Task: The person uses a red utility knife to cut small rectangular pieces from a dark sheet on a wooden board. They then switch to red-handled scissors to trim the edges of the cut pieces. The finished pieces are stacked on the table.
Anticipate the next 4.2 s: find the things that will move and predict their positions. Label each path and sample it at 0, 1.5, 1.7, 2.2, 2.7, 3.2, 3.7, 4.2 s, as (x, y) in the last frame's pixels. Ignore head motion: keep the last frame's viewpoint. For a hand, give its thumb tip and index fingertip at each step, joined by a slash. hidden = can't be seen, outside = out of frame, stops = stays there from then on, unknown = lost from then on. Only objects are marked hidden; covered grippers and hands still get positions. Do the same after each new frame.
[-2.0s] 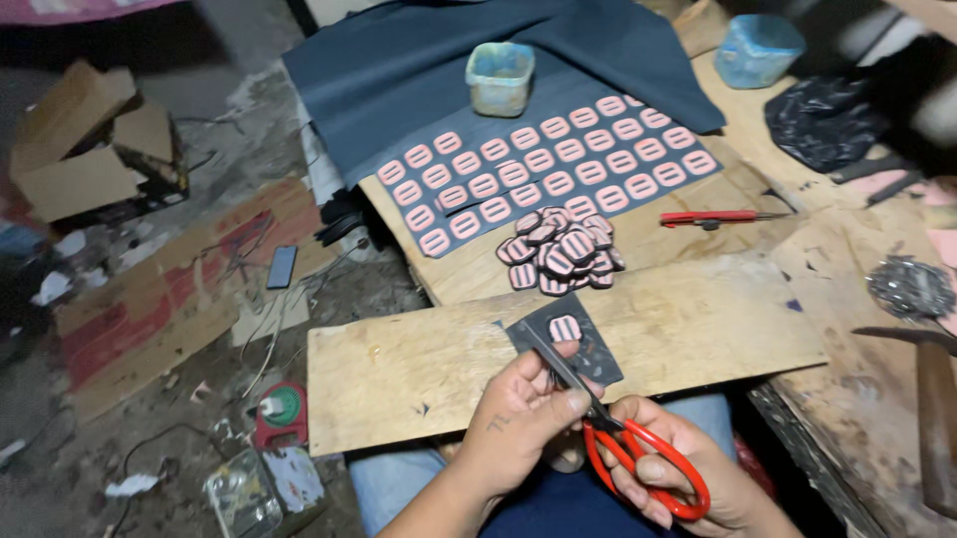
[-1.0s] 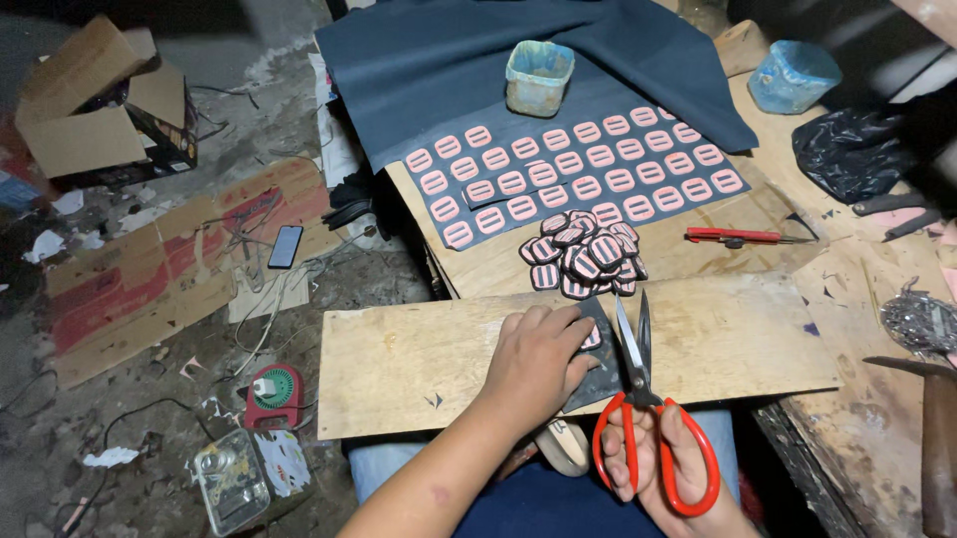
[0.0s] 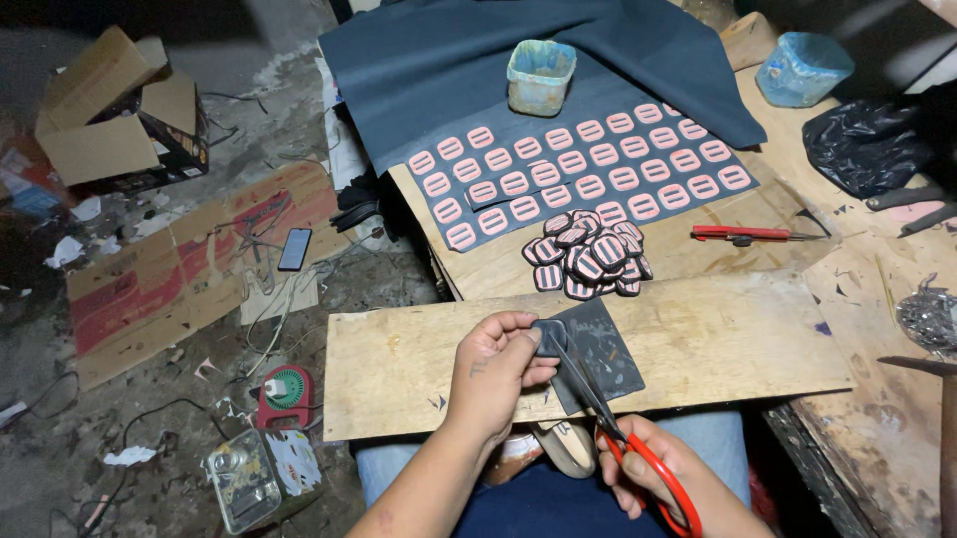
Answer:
left hand: (533, 334)/(535, 323) (527, 334)/(535, 320) (531, 340)/(533, 316) (526, 326)/(535, 334) (521, 325)/(537, 332) (522, 329)/(536, 347) (529, 340)/(525, 324) (524, 329)/(535, 338)
right hand: (624, 455)/(606, 453) (600, 461)/(611, 464) (605, 459)/(601, 450) (608, 448)/(597, 450) (611, 438)/(594, 447) (597, 450)/(604, 455) (603, 457)/(599, 449) (609, 447)/(597, 450)

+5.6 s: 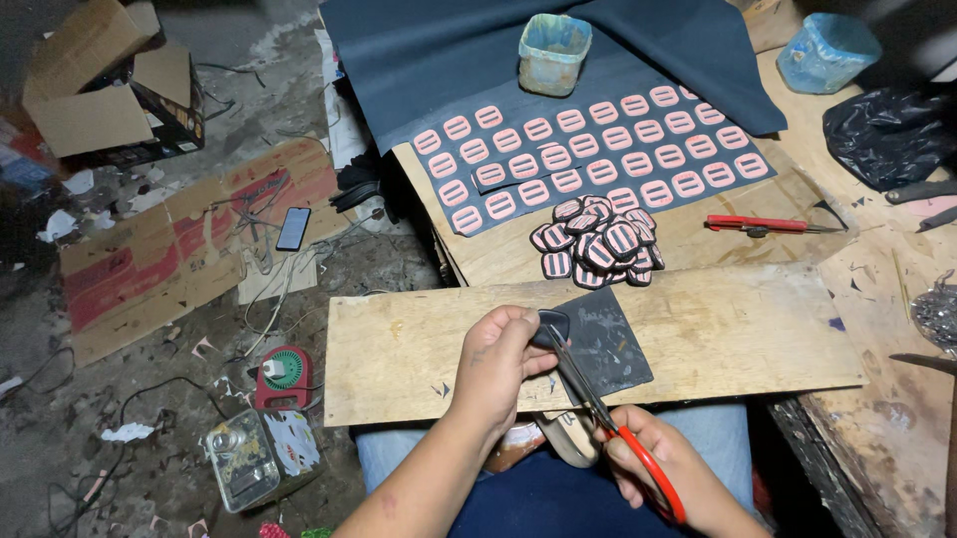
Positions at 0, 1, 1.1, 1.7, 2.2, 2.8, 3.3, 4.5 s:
red-handled scissors: (607, 421) (604, 421) (603, 421) (724, 311) (733, 329) (618, 415) (612, 416) (609, 417)
black and pink buckle piece: (549, 327) (547, 334) (548, 333) (675, 338) (724, 292) stops
black and pink buckle piece: hidden hidden hidden hidden (621, 237) (555, 319) (556, 326) (549, 327)
left hand: (532, 318)/(541, 323) (530, 317)/(543, 334) (530, 317)/(543, 334) (623, 323)/(627, 309) (620, 262)/(617, 232) (549, 329)/(558, 314) (542, 313)/(538, 298) (533, 314)/(520, 304)
right hand: (608, 440)/(600, 439) (604, 441)/(608, 449) (603, 445)/(610, 453) (688, 343)/(714, 329) (703, 363)/(713, 358) (626, 440)/(604, 428) (615, 442)/(603, 433) (610, 435)/(612, 442)

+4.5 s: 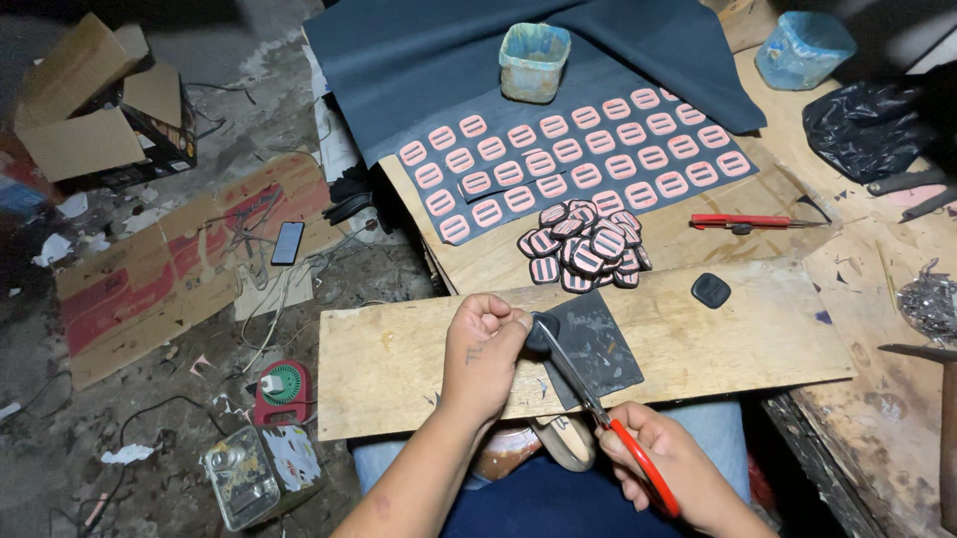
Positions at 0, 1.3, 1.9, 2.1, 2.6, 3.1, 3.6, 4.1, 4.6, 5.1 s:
left hand: (524, 320)/(510, 311) (523, 310)/(531, 322) (511, 305)/(530, 310) (518, 305)/(535, 317) (523, 310)/(533, 333) (521, 313)/(533, 332) (533, 324)/(528, 314) (526, 319)/(538, 331) (526, 323)/(538, 335) (527, 324)/(527, 320)
right hand: (606, 437)/(608, 444) (612, 436)/(599, 441) (620, 425)/(593, 435) (617, 430)/(596, 437) (600, 440)/(603, 440) (600, 440)/(606, 443) (603, 436)/(594, 433) (607, 436)/(596, 437) (599, 440)/(601, 443) (600, 442)/(603, 439)

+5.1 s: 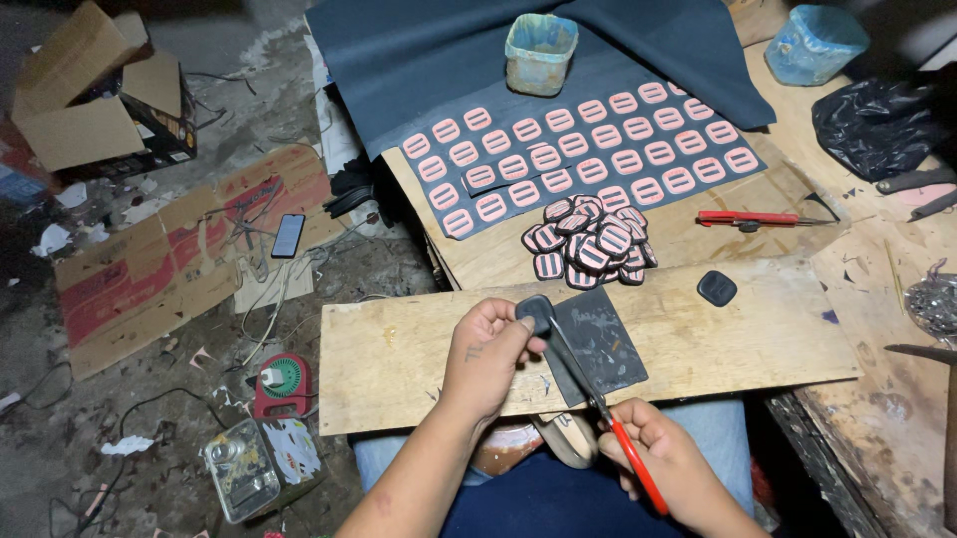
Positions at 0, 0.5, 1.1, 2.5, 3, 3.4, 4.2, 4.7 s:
red-handled scissors: (607, 414) (605, 415) (603, 415) (763, 288) (641, 370) (605, 405) (610, 415) (607, 414)
black and pink buckle piece: (534, 314) (541, 324) (540, 330) (684, 304) stops
black and pink buckle piece: hidden hidden hidden (613, 237) (575, 275) (549, 318) (546, 328) (548, 328)
left hand: (531, 321)/(531, 316) (524, 309)/(531, 320) (526, 314)/(535, 333) (615, 267)/(610, 235) (573, 292)/(571, 266) (539, 336)/(547, 320) (528, 317)/(530, 305) (533, 316)/(524, 304)
right hand: (603, 440)/(606, 436) (604, 438)/(601, 433) (599, 444)/(601, 437) (721, 316)/(754, 306) (639, 397)/(635, 388) (608, 433)/(604, 422) (623, 429)/(601, 434) (612, 434)/(603, 434)

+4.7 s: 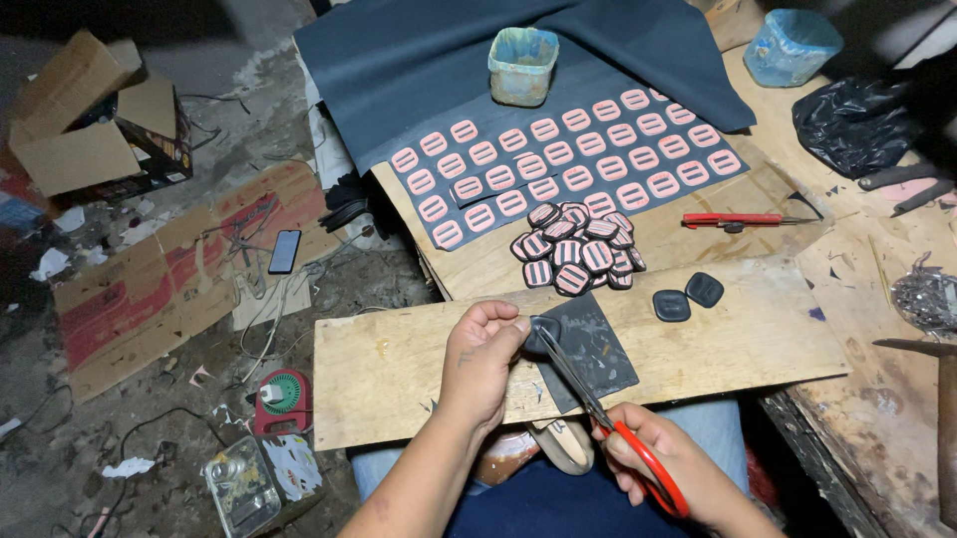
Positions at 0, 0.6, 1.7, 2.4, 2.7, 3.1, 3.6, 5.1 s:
black and pink buckle piece: (540, 335) (536, 334) (537, 332) (536, 338) (530, 318) (540, 332) (543, 335) (534, 334)
left hand: (524, 324)/(515, 312) (521, 323)/(512, 312) (518, 318)/(527, 326) (523, 321)/(534, 339) (523, 321)/(521, 326) (524, 320)/(534, 331) (527, 324)/(539, 336) (518, 319)/(526, 327)

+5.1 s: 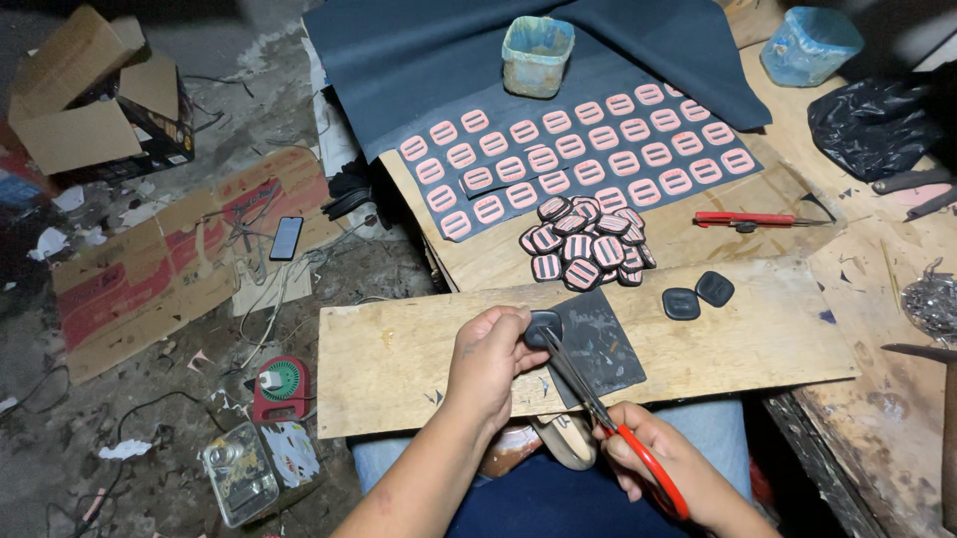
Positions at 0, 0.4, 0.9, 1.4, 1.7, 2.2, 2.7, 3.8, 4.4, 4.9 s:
red-handled scissors: (606, 418) (605, 418) (606, 418) (654, 412) (674, 411) (654, 405) (612, 415) (605, 419) stops
black and pink buckle piece: (541, 329) (544, 331) (547, 333) (651, 315) (683, 333) stops
black and pink buckle piece: hidden hidden hidden hidden hidden (586, 264) (558, 325) (554, 328) (542, 314) (548, 328)
left hand: (524, 313)/(532, 322) (527, 313)/(539, 332) (532, 316)/(541, 334) (630, 311)/(632, 297) (626, 279)/(632, 263) (588, 270)/(589, 260) (547, 320)/(552, 305) (538, 317)/(547, 310) (534, 320)/(539, 297) (530, 313)/(543, 324)
right hand: (607, 442)/(600, 440) (607, 440)/(602, 440) (608, 444)/(614, 451) (652, 445)/(639, 426) (670, 435)/(651, 420) (649, 429)/(634, 418) (613, 440)/(601, 433) (606, 437)/(603, 441) stops

